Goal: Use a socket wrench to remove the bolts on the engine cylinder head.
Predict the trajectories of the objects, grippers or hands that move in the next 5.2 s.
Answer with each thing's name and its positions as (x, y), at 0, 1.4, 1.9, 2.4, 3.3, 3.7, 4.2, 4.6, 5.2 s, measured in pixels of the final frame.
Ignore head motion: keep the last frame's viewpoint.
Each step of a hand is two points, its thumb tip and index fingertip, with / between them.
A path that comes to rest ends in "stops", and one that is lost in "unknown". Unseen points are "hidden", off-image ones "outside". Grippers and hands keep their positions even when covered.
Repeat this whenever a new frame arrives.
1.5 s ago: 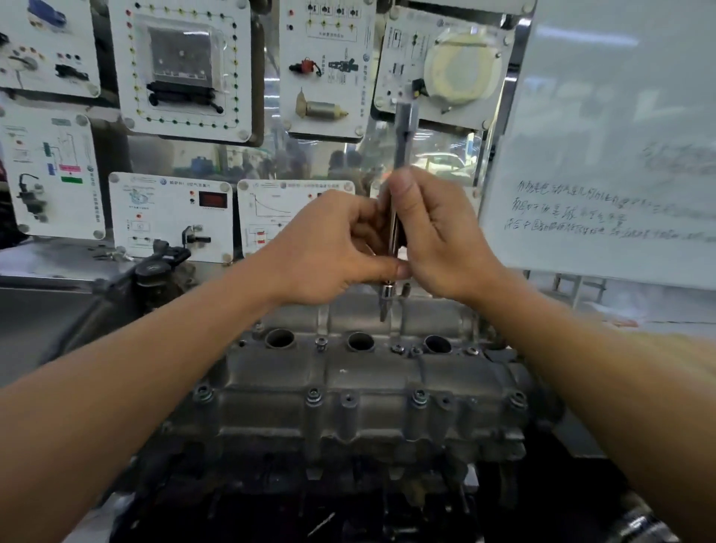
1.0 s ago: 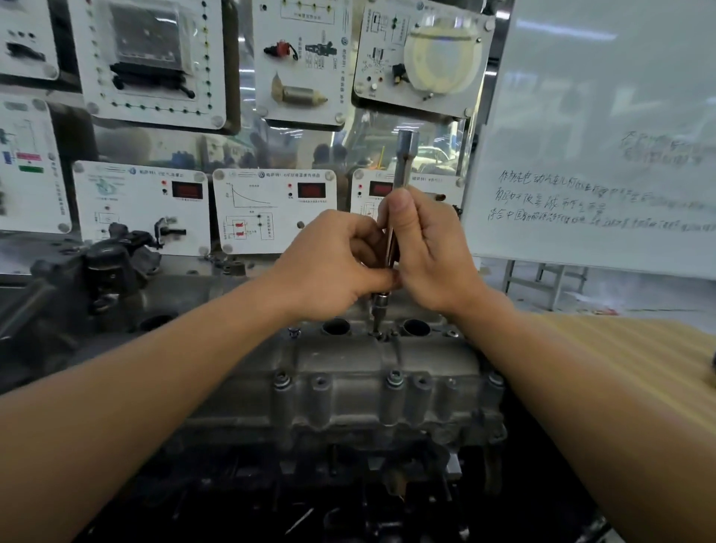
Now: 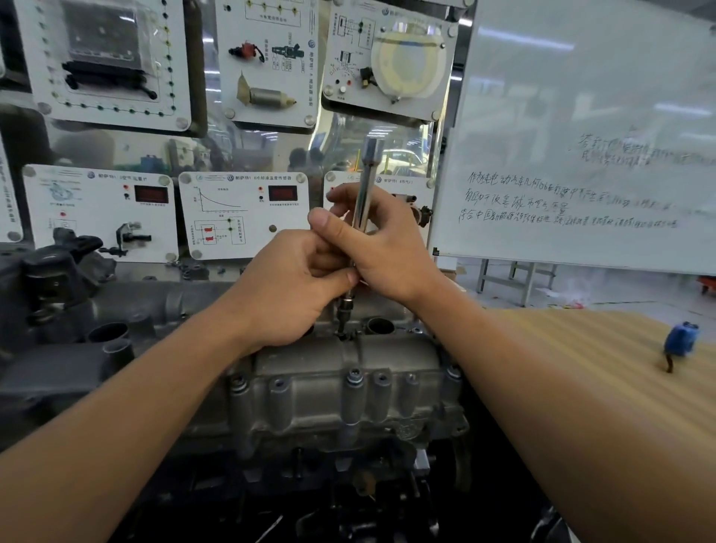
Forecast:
chrome socket extension bar with bit: (358, 233) (344, 233) (360, 233) (364, 233) (348, 232) (356, 232) (344, 229) (361, 231) (357, 227)
left hand: (355, 277)/(370, 260) (356, 275)/(366, 255) (361, 275)/(367, 261) (365, 291)/(364, 265) (355, 278)/(355, 263) (359, 283)/(368, 256) (358, 286)/(361, 265) (364, 284)/(355, 280) (368, 287)/(355, 282)
right hand: (314, 216)/(328, 204) (339, 219)/(330, 212) (336, 220)/(352, 205) (332, 206)/(348, 197) (355, 194)/(329, 197) (341, 202)/(348, 210) (342, 203)/(332, 214) (335, 208)/(333, 219) (339, 204)/(361, 217)

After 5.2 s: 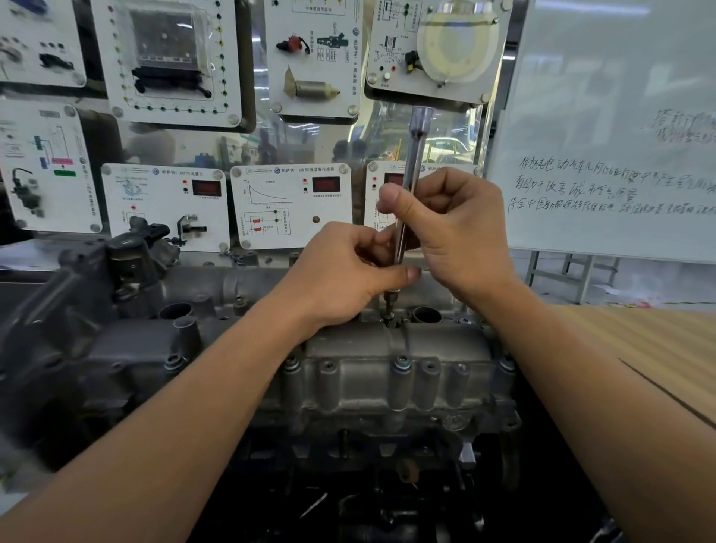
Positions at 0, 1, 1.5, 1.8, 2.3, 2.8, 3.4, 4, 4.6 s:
chrome socket extension bar with bit: (404, 213) (479, 207) (487, 229) (489, 229) (478, 225) (483, 227) (491, 228) (504, 216) (497, 213)
left hand: (414, 274)/(400, 269) (466, 245)/(470, 245) (475, 284)/(475, 286) (474, 285)/(475, 284) (491, 290)/(467, 276) (497, 287)/(465, 277) (528, 270)/(504, 252) (531, 248)/(501, 230) (529, 234)/(497, 222)
right hand: (386, 189)/(409, 202) (494, 117)/(456, 155) (490, 177)/(465, 212) (495, 169)/(465, 204) (474, 185)/(500, 206) (481, 188)/(499, 203) (472, 202)/(495, 217) (480, 183)/(545, 183) (488, 187)/(518, 186)

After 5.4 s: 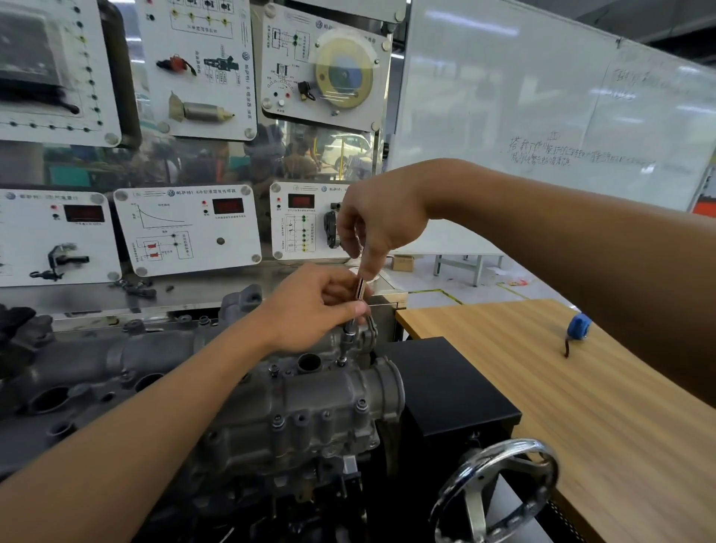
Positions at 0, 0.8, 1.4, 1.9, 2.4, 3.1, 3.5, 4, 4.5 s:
chrome socket extension bar with bit: (360, 284) (362, 282) (358, 282) (352, 280) (360, 286) (310, 260) (275, 294) (282, 293) (281, 298)
left hand: (363, 307)/(370, 293) (386, 301)/(363, 292) (380, 305)/(376, 280) (375, 309)/(377, 298) (367, 313)/(379, 299) (328, 304)/(334, 299) (293, 332)/(296, 330) (304, 324)/(295, 326) (302, 316)/(284, 312)
right hand: (359, 280)/(358, 258) (344, 262)/(383, 262) (354, 264)/(368, 262) (351, 269)/(349, 259) (359, 276)/(352, 261) (291, 241)/(301, 232) (253, 276)/(264, 270) (251, 255)/(301, 271) (260, 295)/(293, 273)

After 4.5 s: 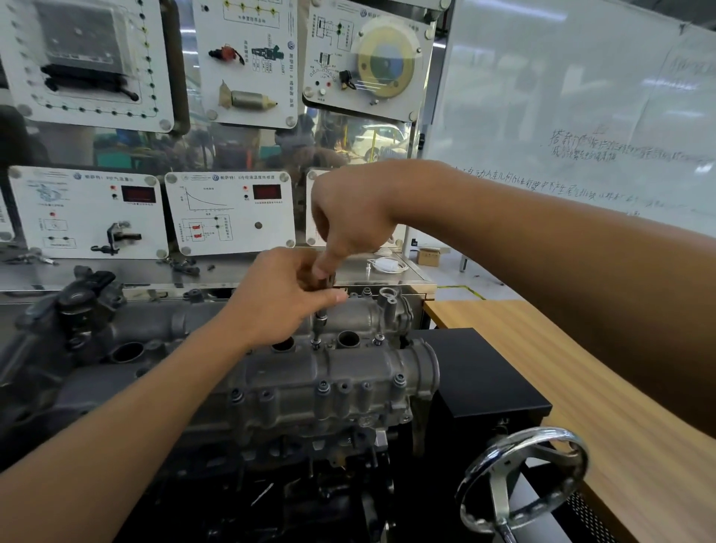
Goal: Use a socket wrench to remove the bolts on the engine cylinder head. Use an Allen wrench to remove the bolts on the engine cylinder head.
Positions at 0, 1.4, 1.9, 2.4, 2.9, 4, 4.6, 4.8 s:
chrome socket extension bar with bit: (329, 274) (257, 269) (245, 274) (244, 272) (243, 273) outside outside outside
left hand: (347, 293)/(331, 288) (271, 307)/(277, 301) (263, 311)/(263, 308) (262, 298)/(270, 293) (258, 296)/(252, 296) outside outside outside
right hand: (312, 270)/(341, 252) (237, 243)/(254, 239) (224, 253)/(240, 246) (232, 282)/(248, 239) (211, 265)/(234, 241) outside outside outside

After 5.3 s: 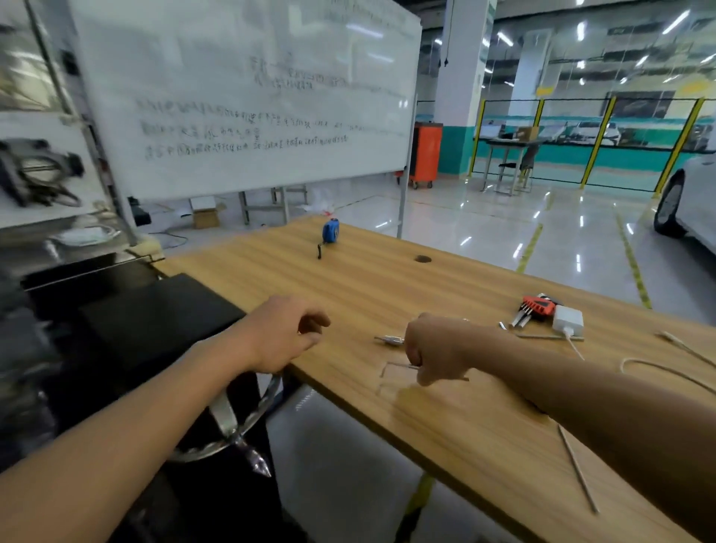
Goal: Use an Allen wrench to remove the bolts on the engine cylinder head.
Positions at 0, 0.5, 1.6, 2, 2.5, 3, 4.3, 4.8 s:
L-shaped steel Allen key: (421, 369) outside outside outside outside outside outside outside
left hand: (324, 333)/(335, 319) outside outside outside outside unknown
right hand: (415, 374)/(426, 371) outside outside outside outside outside outside outside

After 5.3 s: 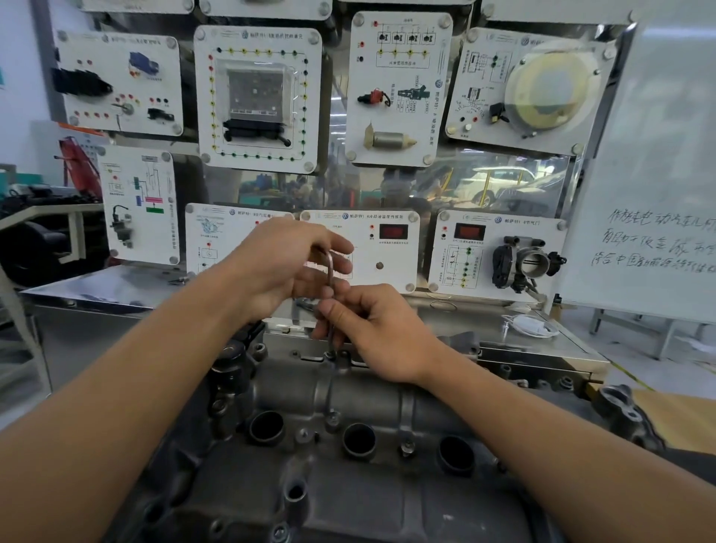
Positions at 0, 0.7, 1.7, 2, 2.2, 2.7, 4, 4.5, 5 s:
left hand: (330, 247)/(351, 253) (362, 234)/(356, 244) (352, 244)/(364, 242) (331, 253)/(365, 237) (343, 249)/(373, 227) (355, 236)/(365, 234) (336, 251)/(375, 231) (349, 248)/(372, 226) (339, 248)/(371, 229)
right hand: (325, 303)/(320, 326) (322, 302)/(321, 328) (327, 298)/(324, 326) (335, 295)/(326, 319) (334, 295)/(323, 317) (317, 302)/(318, 327) (338, 288)/(324, 320) (326, 311)/(324, 312) (329, 305)/(321, 314)

